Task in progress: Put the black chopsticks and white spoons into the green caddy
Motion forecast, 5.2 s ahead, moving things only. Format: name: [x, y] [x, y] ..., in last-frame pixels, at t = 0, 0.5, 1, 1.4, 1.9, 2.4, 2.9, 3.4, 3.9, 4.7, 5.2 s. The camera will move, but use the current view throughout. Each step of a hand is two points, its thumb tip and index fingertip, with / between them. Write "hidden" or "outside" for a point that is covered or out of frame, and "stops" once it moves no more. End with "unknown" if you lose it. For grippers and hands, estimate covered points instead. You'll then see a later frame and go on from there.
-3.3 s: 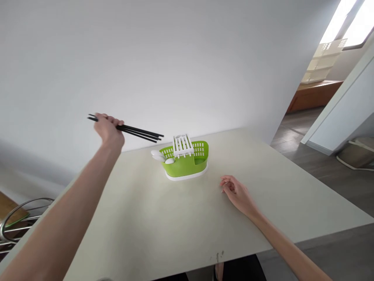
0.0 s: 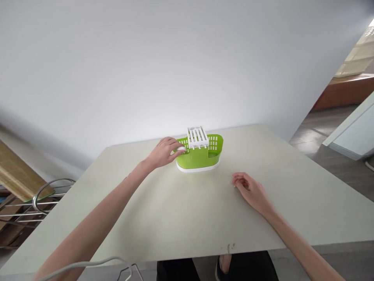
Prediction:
green utensil caddy: [199, 152] [199, 152] [199, 152] [199, 152] [199, 152] [199, 152] [199, 152] [199, 152] [199, 152] [194, 150] [153, 147]
bunch of white spoons: [181, 149] [182, 147] [182, 145] [182, 146] [172, 133] [132, 166] [136, 196] [136, 201] [140, 197] stops
left hand: [185, 152]/[185, 149] [184, 136]/[178, 142] [183, 133]/[178, 138] [185, 132]/[179, 138] [167, 109]/[163, 114] [131, 144]/[126, 155] [151, 174]/[141, 180] [153, 178]/[144, 185] [152, 174]/[152, 175] [198, 141]/[201, 131] [148, 138]/[152, 130]

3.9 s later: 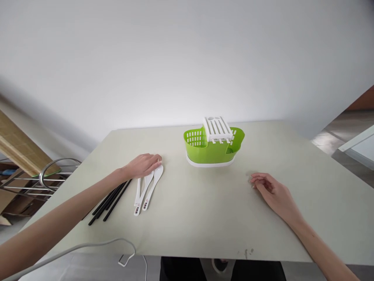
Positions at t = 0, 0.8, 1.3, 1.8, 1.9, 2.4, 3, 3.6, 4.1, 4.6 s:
green utensil caddy: [213, 145] [212, 140] [165, 133] [154, 134] stops
left hand: [160, 163]/[159, 164] [219, 130]/[221, 119] [159, 122]/[163, 114] [149, 130]/[153, 115] [157, 138]/[162, 122] [199, 170]/[201, 165] [203, 166]/[204, 169] [206, 170]/[207, 174] [154, 125]/[154, 118] [144, 132]/[143, 119]

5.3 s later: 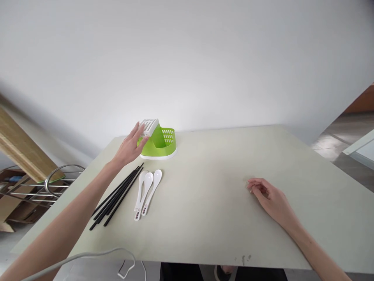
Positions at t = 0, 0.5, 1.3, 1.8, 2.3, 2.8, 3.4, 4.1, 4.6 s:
bundle of black chopsticks: [118, 196] [118, 196] [120, 183] [112, 172] [168, 161] [185, 162] [203, 171] [193, 182] [193, 194]
left hand: [148, 137]/[144, 124] [120, 197]/[112, 181] [110, 195]/[114, 192] [116, 180]/[115, 186] [180, 165]/[171, 178] [199, 170]/[186, 184] [203, 176]/[196, 186] [191, 192]/[187, 192] [166, 180]/[157, 181]

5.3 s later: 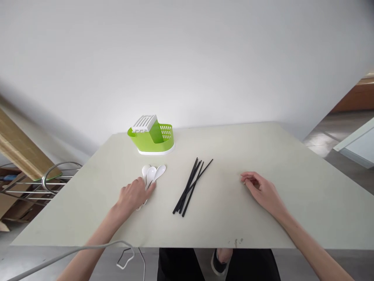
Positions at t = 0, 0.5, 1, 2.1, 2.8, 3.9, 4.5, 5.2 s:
green utensil caddy: [151, 137] [151, 137] [151, 137] [155, 135] [208, 134] stops
bunch of white spoons: [150, 178] [162, 167] [224, 174] [217, 180] stops
pair of black chopsticks: hidden hidden hidden hidden hidden [186, 184] [177, 176] [166, 117]
left hand: [154, 183]/[143, 190] [162, 174]/[158, 181] [219, 182]/[212, 183] [152, 126]/[146, 119] [213, 123]/[211, 118] [189, 177]/[185, 183] [179, 171]/[171, 178] [167, 116]/[166, 125]

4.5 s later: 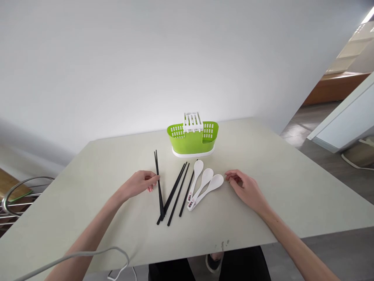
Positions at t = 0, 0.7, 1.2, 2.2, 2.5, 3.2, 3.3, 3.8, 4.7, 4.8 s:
pair of black chopsticks: [160, 185] [140, 123] [154, 108] [165, 119] [164, 120] [168, 124] stops
pair of black chopsticks: [172, 193] [172, 193] [172, 193] [172, 193] [172, 193] [172, 193] [172, 193] [155, 175] [156, 117] [157, 118]
left hand: [162, 179]/[154, 187] [141, 121]/[141, 131] [156, 110]/[155, 114] [169, 126]/[165, 128] [166, 121]/[162, 126] [174, 161]/[169, 164] [179, 177]/[173, 177] [151, 181]/[152, 185] [157, 117]/[153, 119] [158, 119]/[154, 121]

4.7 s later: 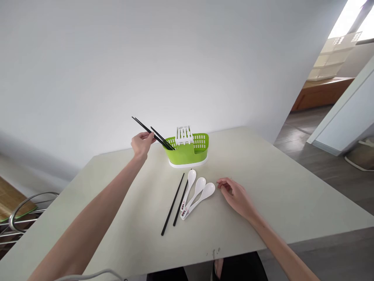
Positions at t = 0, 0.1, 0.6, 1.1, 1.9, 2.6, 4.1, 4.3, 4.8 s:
pair of black chopsticks: [152, 133] [154, 134] [158, 136] [163, 136] stops
pair of black chopsticks: [178, 201] [178, 201] [178, 201] [178, 201] [178, 201] [156, 187] [163, 194] [163, 198] [122, 146]
left hand: [154, 133]/[151, 134] [155, 134]/[152, 135] [161, 138]/[158, 138] [169, 138]/[164, 140] [184, 192]/[177, 188] [159, 181]/[161, 184] [164, 190]/[168, 190] [157, 188]/[162, 188] [119, 140]/[118, 143]
right hand: [222, 187]/[217, 184] [222, 187]/[217, 184] [222, 187]/[217, 185] [223, 187]/[218, 185] [224, 188]/[220, 186] [223, 187]/[219, 185] [185, 211]/[179, 217] [186, 214]/[181, 221] [230, 195]/[227, 192]

